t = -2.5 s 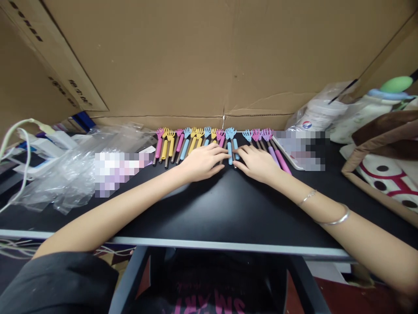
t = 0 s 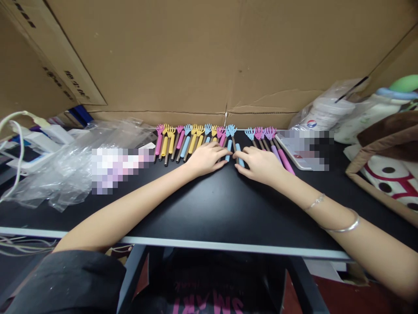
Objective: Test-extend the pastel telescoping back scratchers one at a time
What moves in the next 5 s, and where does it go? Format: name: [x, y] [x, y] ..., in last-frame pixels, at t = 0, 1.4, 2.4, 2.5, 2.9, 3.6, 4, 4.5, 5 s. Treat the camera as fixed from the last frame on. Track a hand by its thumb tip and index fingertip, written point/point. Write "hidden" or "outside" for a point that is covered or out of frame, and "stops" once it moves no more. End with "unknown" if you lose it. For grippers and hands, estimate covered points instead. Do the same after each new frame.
blue-claw back scratcher with metal shaft: [234, 146] [238, 143] [244, 160] [249, 164] [252, 186] [229, 203] [206, 183] [203, 175] [202, 161]
light blue handle grip: [240, 155] [242, 157] [246, 176] [248, 179] [248, 204] [255, 216] [251, 189] [246, 163] [256, 156]
left hand: [227, 160]/[229, 154] [227, 160]/[230, 153] [225, 158]/[228, 151] [225, 158]/[229, 151] [234, 169]/[245, 164] [227, 193]/[226, 194] [208, 183]/[208, 179] [203, 175]/[206, 174] [204, 164]/[205, 162]
right hand: [236, 164]/[236, 158] [245, 159]/[242, 155] [247, 185]/[247, 181] [250, 189]/[250, 186] [257, 212]/[252, 214] [267, 218]/[251, 209] [259, 189]/[247, 186] [252, 165]/[245, 164] [255, 160]/[258, 162]

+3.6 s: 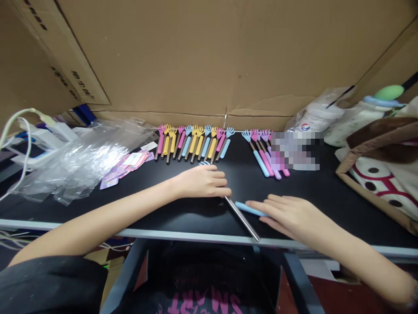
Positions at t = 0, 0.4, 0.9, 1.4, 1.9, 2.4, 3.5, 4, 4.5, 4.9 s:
blue-claw back scratcher with metal shaft: [228, 199] [207, 181] [204, 173] [203, 160] [201, 159] [201, 160] [204, 163] [202, 163] [202, 160] [202, 158]
light blue handle grip: [252, 210] [249, 186] [244, 162] [254, 156] [254, 162] [253, 163] [253, 164] stops
left hand: [226, 189]/[225, 191] [208, 180]/[208, 177] [203, 173]/[206, 172] [204, 162]/[206, 161] [208, 161]/[205, 159] [208, 162]/[204, 161] [208, 166]/[207, 165] [208, 166]/[206, 164] [208, 162]/[210, 158] [208, 161]/[211, 155]
right hand: [263, 212]/[249, 204] [256, 187]/[245, 184] [249, 165]/[244, 163] [252, 159]/[256, 162] [251, 163]/[256, 167] [251, 164]/[256, 169] [247, 167]/[254, 170] [251, 167]/[256, 170] [245, 170]/[252, 173] [244, 170]/[252, 174]

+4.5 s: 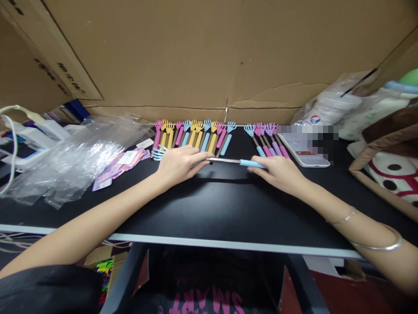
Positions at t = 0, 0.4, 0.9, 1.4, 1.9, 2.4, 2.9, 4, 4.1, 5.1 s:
blue-claw back scratcher with metal shaft: [201, 158] [201, 156] [202, 161] [205, 164] [206, 166] [208, 164] [204, 158] [206, 161] [208, 164] [204, 159]
left hand: [207, 161]/[210, 155] [207, 159]/[211, 153] [207, 163]/[206, 162] [208, 165]/[206, 166] [208, 166]/[204, 175] [209, 165]/[205, 174] [208, 160]/[201, 160] [208, 163]/[201, 168] [209, 164]/[202, 173] [209, 161]/[196, 163]
right hand: [248, 168]/[256, 171] [247, 168]/[256, 172] [249, 166]/[256, 168] [250, 166]/[256, 165] [249, 165]/[254, 161] [252, 160]/[253, 155] [251, 163]/[252, 160] [250, 163]/[253, 162] [251, 161]/[254, 160] [249, 165]/[253, 166]

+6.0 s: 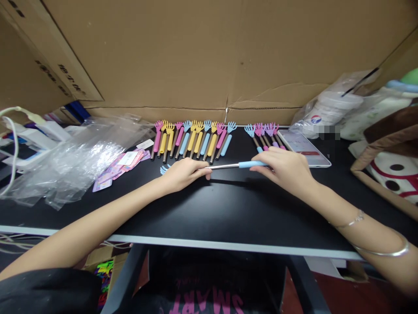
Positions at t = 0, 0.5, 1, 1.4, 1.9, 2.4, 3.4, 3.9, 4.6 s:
blue-claw back scratcher with metal shaft: [210, 168] [209, 162] [209, 157] [207, 156] [209, 161] [213, 167] [211, 161] [212, 164] [216, 167]
light blue handle grip: [255, 164] [256, 160] [261, 156] [260, 162] [259, 163] [259, 162] [257, 165] [257, 167] [258, 163]
left hand: [212, 169]/[207, 179] [207, 164]/[205, 163] [200, 159]/[195, 157] [202, 157]/[198, 154] [205, 163]/[199, 160] [209, 171]/[205, 179] [207, 162]/[203, 158] [208, 166]/[204, 161] [210, 169]/[208, 172]
right hand: [250, 166]/[255, 164] [252, 161]/[256, 159] [257, 158]/[259, 157] [255, 162]/[256, 167] [254, 163]/[256, 169] [253, 165]/[256, 162] [252, 166]/[253, 168] [249, 168]/[254, 174] [251, 165]/[255, 163]

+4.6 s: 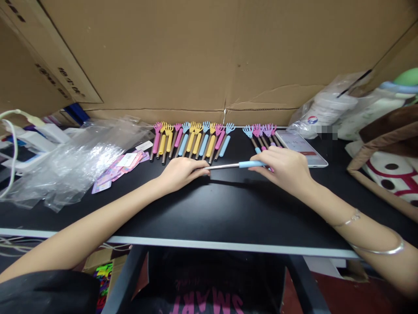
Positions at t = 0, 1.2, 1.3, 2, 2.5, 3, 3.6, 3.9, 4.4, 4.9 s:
blue-claw back scratcher with metal shaft: [214, 167] [213, 162] [212, 161] [212, 159] [211, 161] [212, 166] [217, 167] stops
left hand: [209, 170]/[206, 173] [205, 165]/[205, 160] [203, 162]/[202, 158] [199, 161]/[193, 159] [200, 160]/[193, 159] [202, 165]/[203, 161] [206, 171]/[209, 168] [208, 173]/[210, 170] [207, 168]/[209, 166] [206, 168]/[210, 165]
right hand: [248, 165]/[253, 163] [250, 165]/[255, 165] [254, 163]/[258, 161] [254, 161]/[256, 163] [253, 165]/[254, 174] [250, 169]/[254, 179] [251, 168]/[255, 167] [253, 167]/[256, 164] [255, 168]/[251, 162] [251, 173]/[248, 173]

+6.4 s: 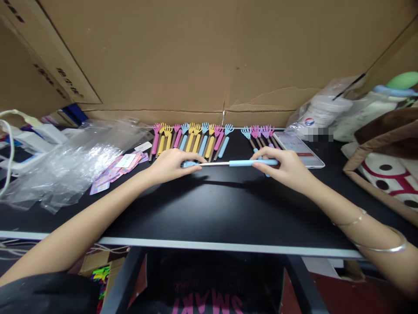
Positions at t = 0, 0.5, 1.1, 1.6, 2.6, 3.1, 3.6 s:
blue-claw back scratcher with metal shaft: [214, 164] [214, 165] [214, 168] [216, 173] [215, 165] [216, 165] [217, 168]
left hand: [202, 167]/[203, 164] [201, 165]/[205, 163] [201, 167]/[206, 166] [205, 178]/[209, 183] [201, 168]/[207, 163] [201, 166]/[208, 163] [202, 170]/[207, 168]
right hand: [252, 164]/[253, 164] [252, 164]/[253, 167] [251, 164]/[252, 171] [254, 159]/[255, 165] [257, 154]/[255, 161] [254, 156]/[253, 164] [249, 167]/[253, 167]

